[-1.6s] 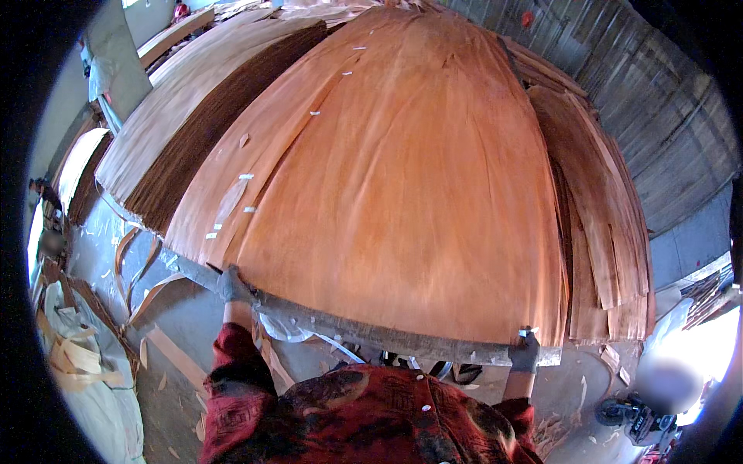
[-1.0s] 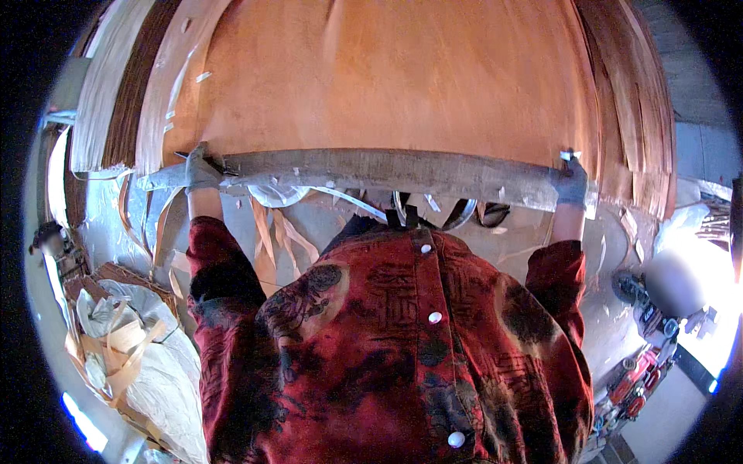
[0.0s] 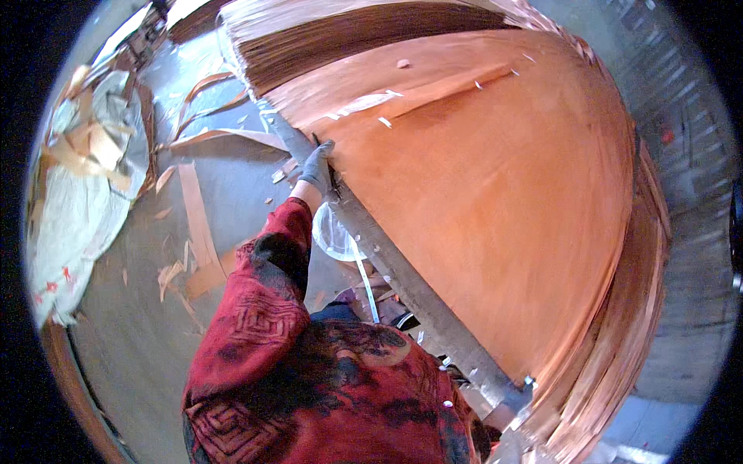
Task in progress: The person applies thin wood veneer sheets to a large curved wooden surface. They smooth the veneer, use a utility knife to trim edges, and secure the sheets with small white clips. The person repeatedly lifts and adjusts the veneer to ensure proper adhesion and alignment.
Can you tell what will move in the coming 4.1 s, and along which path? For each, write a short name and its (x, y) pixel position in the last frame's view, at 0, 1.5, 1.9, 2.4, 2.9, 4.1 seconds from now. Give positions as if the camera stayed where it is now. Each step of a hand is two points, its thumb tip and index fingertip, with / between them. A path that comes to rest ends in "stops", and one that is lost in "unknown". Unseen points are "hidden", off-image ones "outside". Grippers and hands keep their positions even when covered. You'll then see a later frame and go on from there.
large orange wood veneer sheet: (476, 174) (480, 255) (511, 262) (542, 267) (550, 256) (557, 269)
dark utility knife: (327, 165) (279, 146) (282, 186) (295, 199) (477, 285) (539, 324)
white tape strip: (529, 382) (520, 385) (518, 375) (514, 373) (480, 439) (548, 423)
left hand: (328, 141)/(326, 151) (263, 151)/(266, 139) (284, 171)/(284, 164) (294, 166)/(302, 170) (456, 272)/(465, 251) (504, 314)/(518, 298)
right hand: (527, 378)/(528, 375) (525, 380)/(526, 377) (520, 377)/(520, 371) (514, 375)/(515, 368) (480, 438)/(481, 429) (546, 425)/(542, 422)

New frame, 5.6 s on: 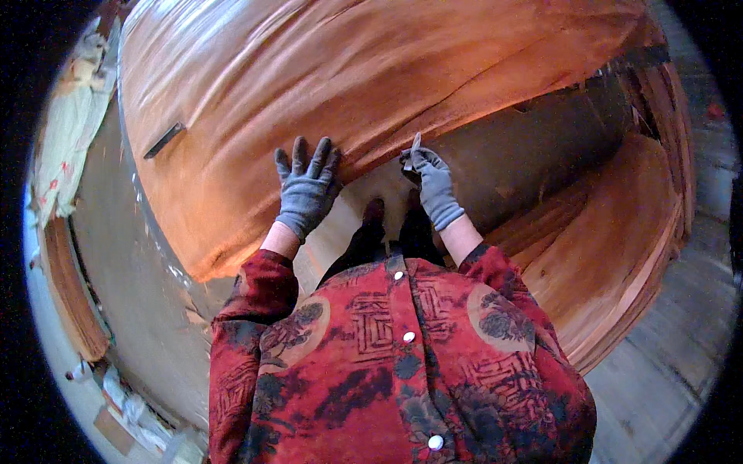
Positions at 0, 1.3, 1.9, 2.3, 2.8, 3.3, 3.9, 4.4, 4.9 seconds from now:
white tape strip: (416, 144) hidden (397, 149) (396, 145) (407, 150) (395, 149) (479, 78) (472, 63) (509, 52)
left hand: (338, 180)/(338, 149) (374, 177)/(379, 148) (376, 168)/(390, 143) (375, 167)/(390, 142) (375, 166)/(392, 141) (374, 167)/(390, 143) (362, 176)/(381, 154) (394, 131)/(396, 92) (464, 105)/(474, 80)
right hand: (417, 151)/(411, 153) (381, 140)/(403, 140) (418, 149)/(427, 161) (408, 152)/(410, 159) (436, 152)/(437, 164) (416, 160)/(411, 164) (484, 103)/(477, 105) (462, 77)/(484, 102) (472, 94)/(477, 101)

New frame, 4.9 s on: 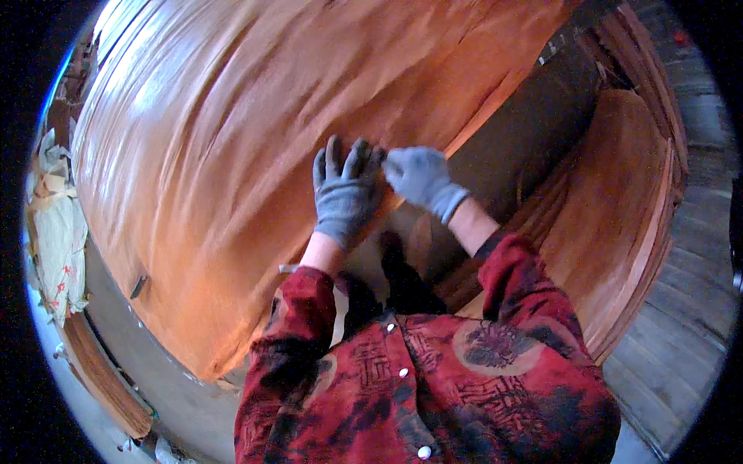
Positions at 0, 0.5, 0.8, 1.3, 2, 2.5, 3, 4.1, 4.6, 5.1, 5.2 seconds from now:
large orange wood veneer sheet: (255, 116) (255, 116) (255, 116) (255, 116) (255, 116) (202, 103) (212, 99) (226, 148) (243, 89) (245, 85) (221, 83)
dark utility knife: (139, 287) (139, 287) (139, 287) (139, 287) (139, 287) (136, 291) (137, 275) (262, 391) (261, 393) (188, 310) (176, 295)
white tape strip: (395, 114) (440, 74) (433, 46) (414, 46) (337, 179) (337, 179) (337, 179) (337, 179) hidden hidden hidden
left hand: (377, 184)/(379, 151) (371, 188)/(379, 154) (369, 190)/(377, 158) (365, 181)/(375, 152) (289, 350)/(273, 346) (238, 354)/(232, 365) (241, 356)/(243, 355) (190, 407)/(193, 399) (140, 340)/(141, 329) (157, 287)/(163, 277) (160, 295)/(166, 287)
right hand: (384, 165)/(394, 169) (443, 97)/(443, 105) (436, 60)/(446, 72) (430, 55)/(449, 63) (253, 203)/(243, 198) (153, 274)/(140, 268) (150, 260)/(149, 253) (265, 384)/(269, 377) (263, 386)/(254, 371) (189, 307)/(199, 308) (180, 293)/(190, 291)

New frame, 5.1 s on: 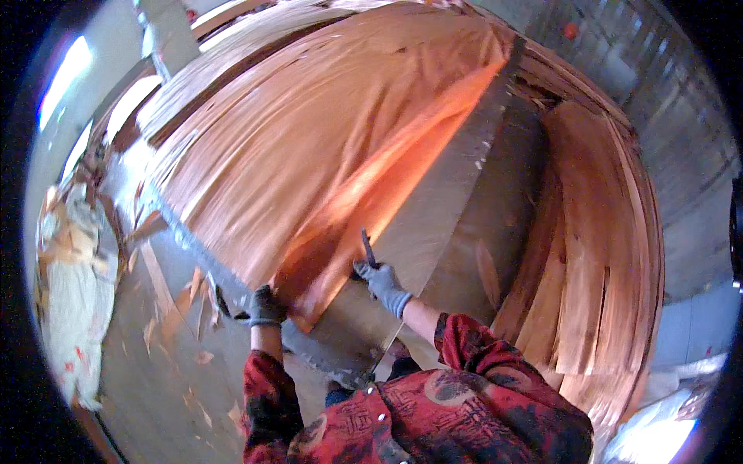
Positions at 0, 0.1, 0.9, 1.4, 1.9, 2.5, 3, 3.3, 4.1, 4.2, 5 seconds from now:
large orange wood veneer sheet: (342, 151) (329, 143) (313, 114) (313, 128) (337, 140) (317, 150) (306, 152) (305, 146) (315, 150) (314, 147) (314, 154)
dark utility knife: (368, 249) (355, 236) (390, 165) (406, 235) (413, 258) (411, 260) (413, 281) (424, 272) (419, 268) (419, 273) (409, 273)
left hand: (281, 283)/(289, 276) (289, 288)/(295, 282) (172, 211)/(187, 207) (190, 181)/(193, 182) (196, 173)/(197, 175) (165, 167)/(175, 169) (157, 150)/(161, 148) (163, 177)/(168, 174) (169, 170)/(171, 172) (170, 172)/(173, 172) (173, 172)/(179, 171)
right hand: (358, 261)/(362, 271) (347, 249)/(351, 256) (374, 174)/(393, 151) (411, 258)/(407, 252) (412, 264)/(403, 258) (397, 274)/(395, 267) (403, 290)/(401, 285) (405, 287)/(402, 284) (411, 274)/(404, 270) (412, 280)/(406, 274) (406, 277)/(401, 276)

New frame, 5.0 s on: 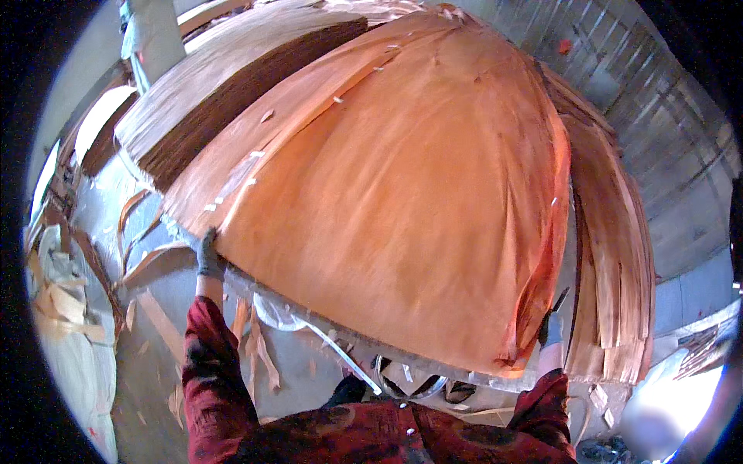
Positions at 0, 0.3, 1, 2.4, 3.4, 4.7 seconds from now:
large orange wood veneer sheet: (395, 186) (395, 189) (367, 192) (388, 260) (396, 264) (478, 210)
dark utility knife: (558, 304) (585, 296) (558, 304) (564, 283) (560, 281) (592, 351)
left hand: (215, 222)/(219, 218) (196, 199)/(204, 200) (185, 211)/(191, 211) (194, 196)/(202, 199) (186, 207)/(196, 210) (375, 276)/(374, 247)
right hand: (551, 307)/(545, 307) (562, 310)/(556, 309) (549, 311)/(542, 308) (551, 286)/(543, 288) (549, 287)/(540, 289) (581, 354)/(582, 357)

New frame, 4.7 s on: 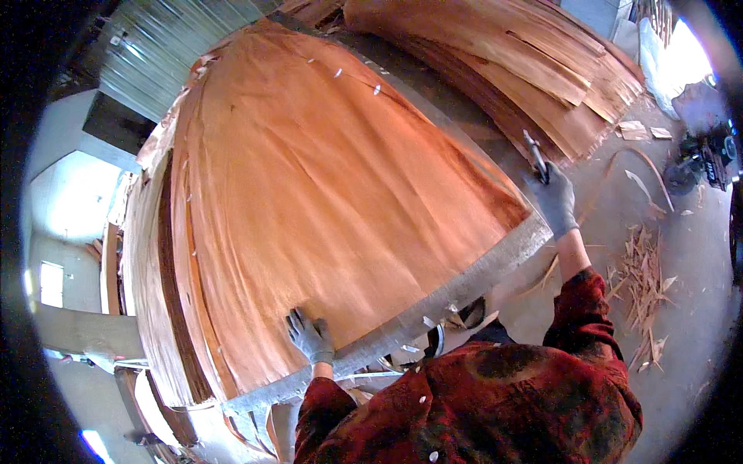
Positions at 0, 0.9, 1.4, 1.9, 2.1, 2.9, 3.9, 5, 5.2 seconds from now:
large orange wood veneer sheet: (319, 197) (304, 184) (310, 186) (327, 186) (326, 191) (361, 224) (344, 225) (360, 135) (378, 148)
dark utility knife: (536, 157) (442, 130) (448, 156) (428, 207) (443, 200) (566, 191) (589, 215) (530, 209) (529, 200)
left hand: (320, 319)/(298, 308) (322, 323)/(298, 312) (322, 323)/(298, 311) (313, 325)/(293, 314) (314, 322)/(294, 311) (320, 323)/(305, 313) (388, 321)/(364, 309) (503, 212)/(489, 185) (505, 207)/(488, 181)
right hand: (527, 176)/(536, 172) (456, 143)/(457, 136) (469, 155)/(468, 151) (455, 204)/(450, 193) (468, 204)/(466, 191) (553, 207)/(548, 201) (573, 231)/(569, 228) (524, 226)/(520, 225) (522, 216)/(517, 215)

